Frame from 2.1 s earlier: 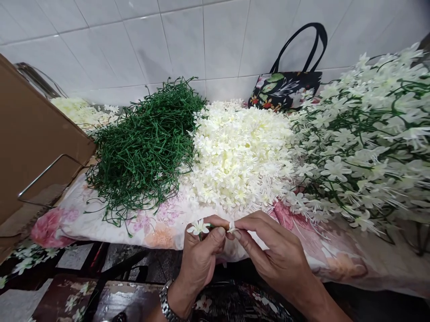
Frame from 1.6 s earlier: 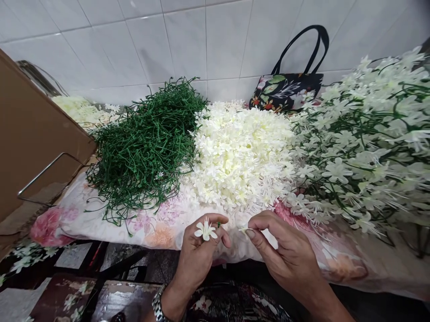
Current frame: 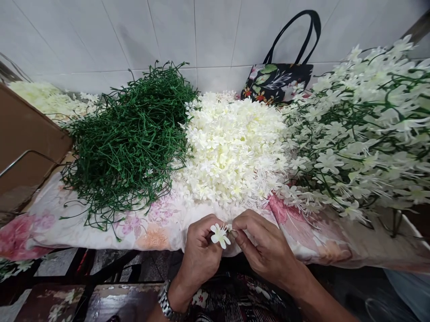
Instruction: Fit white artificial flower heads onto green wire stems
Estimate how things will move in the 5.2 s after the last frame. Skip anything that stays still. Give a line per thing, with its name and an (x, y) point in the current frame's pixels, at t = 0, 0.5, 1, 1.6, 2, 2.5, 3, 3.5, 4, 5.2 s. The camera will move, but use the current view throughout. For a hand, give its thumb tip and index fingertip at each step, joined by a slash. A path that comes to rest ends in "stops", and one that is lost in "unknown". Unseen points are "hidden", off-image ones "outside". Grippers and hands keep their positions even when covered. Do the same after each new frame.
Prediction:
green stem sprig with white flowers: (222, 234) (223, 231) (219, 237) (224, 235) (223, 233) (221, 244) (226, 244) (223, 242) (217, 239) hidden
left hand: (224, 232)/(224, 247) (226, 231)/(222, 245) (226, 232)/(229, 246) (221, 237)/(219, 249) (220, 233)/(219, 246) (218, 238)/(228, 239) (222, 233)/(227, 239) (217, 234)/(228, 236) (225, 237)/(228, 248) unknown
right hand: (237, 229)/(235, 238) (236, 230)/(230, 238) (244, 239)/(235, 240) (237, 231)/(232, 240) (236, 232)/(231, 241) (237, 231)/(231, 234) (234, 225)/(231, 233) (232, 225)/(228, 233) (247, 242)/(237, 239) unknown

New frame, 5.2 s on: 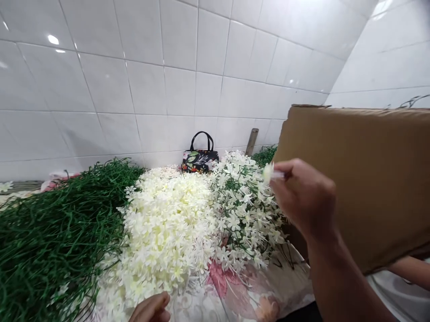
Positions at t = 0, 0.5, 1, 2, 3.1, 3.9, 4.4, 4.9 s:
right hand: (274, 171)/(270, 179) (274, 156)/(277, 167) (206, 239)/(208, 247) (199, 290)/(199, 299) outside/(201, 320) stops

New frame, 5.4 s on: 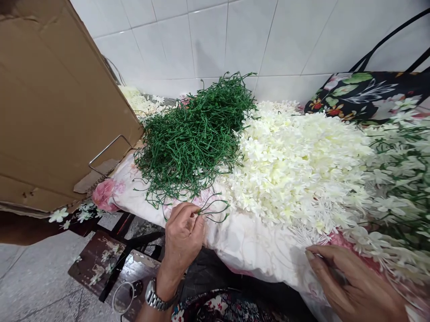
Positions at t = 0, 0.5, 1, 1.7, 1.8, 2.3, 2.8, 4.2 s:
forked green wire stem: (212, 210) (244, 233) (278, 268) (277, 276) (276, 275) (278, 276) (281, 276) outside
left hand: (197, 214)/(202, 215) (225, 229)/(230, 231) (276, 268)/(280, 275) (265, 276)/(271, 283) (268, 278)/(271, 281) (267, 272)/(283, 285) (275, 273)/(287, 286) outside
right hand: (316, 259)/(311, 255) (327, 244)/(314, 235) (288, 272)/(275, 271) (287, 277)/(280, 280) (288, 278)/(281, 283) (284, 276)/(279, 278) (290, 283)/(283, 292) outside

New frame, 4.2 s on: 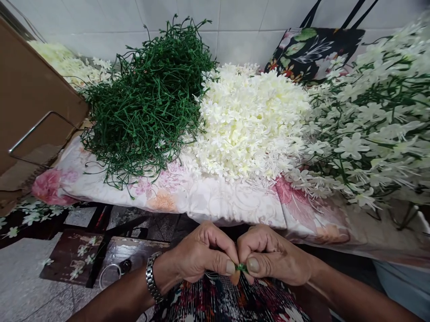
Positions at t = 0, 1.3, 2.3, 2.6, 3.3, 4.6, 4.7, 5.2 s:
forked green wire stem: (241, 267) (231, 219) (231, 212) (229, 210) (212, 218) (249, 209) (250, 206) (246, 204)
left hand: (247, 272)/(244, 277) (221, 213)/(235, 215) (221, 207)/(223, 218) (219, 203)/(218, 207) (219, 195)/(211, 202) (238, 199)/(248, 203) (237, 199)/(248, 202) (233, 196)/(241, 201)
right hand: (246, 265)/(254, 288) (232, 217)/(226, 221) (236, 218)/(231, 217) (239, 217)/(229, 219) (258, 200)/(251, 199) (265, 190)/(262, 198) (266, 190)/(263, 199) (273, 189)/(266, 192)

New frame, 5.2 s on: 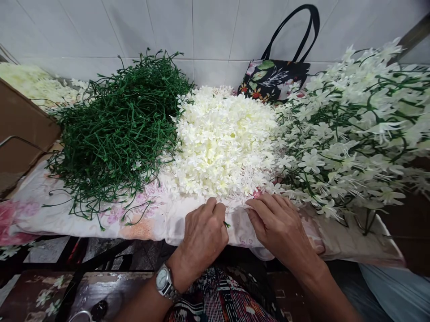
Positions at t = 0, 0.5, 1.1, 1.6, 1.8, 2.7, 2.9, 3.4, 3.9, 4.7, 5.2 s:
forked green wire stem: (226, 224) (223, 229) (226, 226) (217, 239) (220, 240) hidden hidden (166, 209) (171, 224) (173, 230) (181, 238)
white artificial flower head: hidden hidden hidden hidden hidden hidden (203, 189) (182, 188) (192, 213) (193, 214) (202, 222)
left hand: (213, 217)/(222, 221) (210, 226)/(229, 222) (212, 223)/(225, 222) (208, 235)/(224, 240) (216, 235)/(225, 248) (193, 194)/(204, 196) (192, 191)/(204, 191) (183, 186)/(180, 185) (192, 209)/(191, 207) (197, 213)/(192, 215) (205, 221)/(200, 224)
right hand: (250, 207)/(244, 210) (241, 212)/(238, 222) (245, 219)/(240, 228) (227, 242)/(220, 242) (227, 239)/(219, 244) (240, 220)/(236, 225) (241, 220)/(236, 228) (241, 217)/(236, 220) (207, 211)/(202, 222) (201, 222)/(196, 206) (205, 228)/(199, 213)

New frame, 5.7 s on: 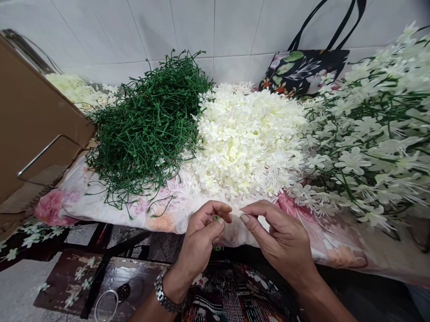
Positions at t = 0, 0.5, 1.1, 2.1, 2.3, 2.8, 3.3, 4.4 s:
forked green wire stem: (217, 229) (233, 232) (233, 229) (233, 225) (231, 225) (224, 228) (229, 232) (225, 224)
white artificial flower head: (236, 213) (238, 218) (238, 221) (235, 216) (232, 216) (232, 220) (235, 227) (232, 222)
left hand: (228, 218)/(232, 213) (235, 222)/(250, 227) (230, 220)/(230, 231) (231, 220)/(231, 231) (229, 218)/(228, 229) (229, 220)/(227, 229) (226, 223)/(233, 231) (226, 219)/(229, 228)
right hand: (245, 215)/(241, 218) (246, 222)/(241, 224) (248, 223)/(242, 228) (241, 217)/(238, 224) (240, 216)/(235, 223) (236, 232)/(233, 218) (244, 227)/(238, 231) (242, 225)/(238, 227)

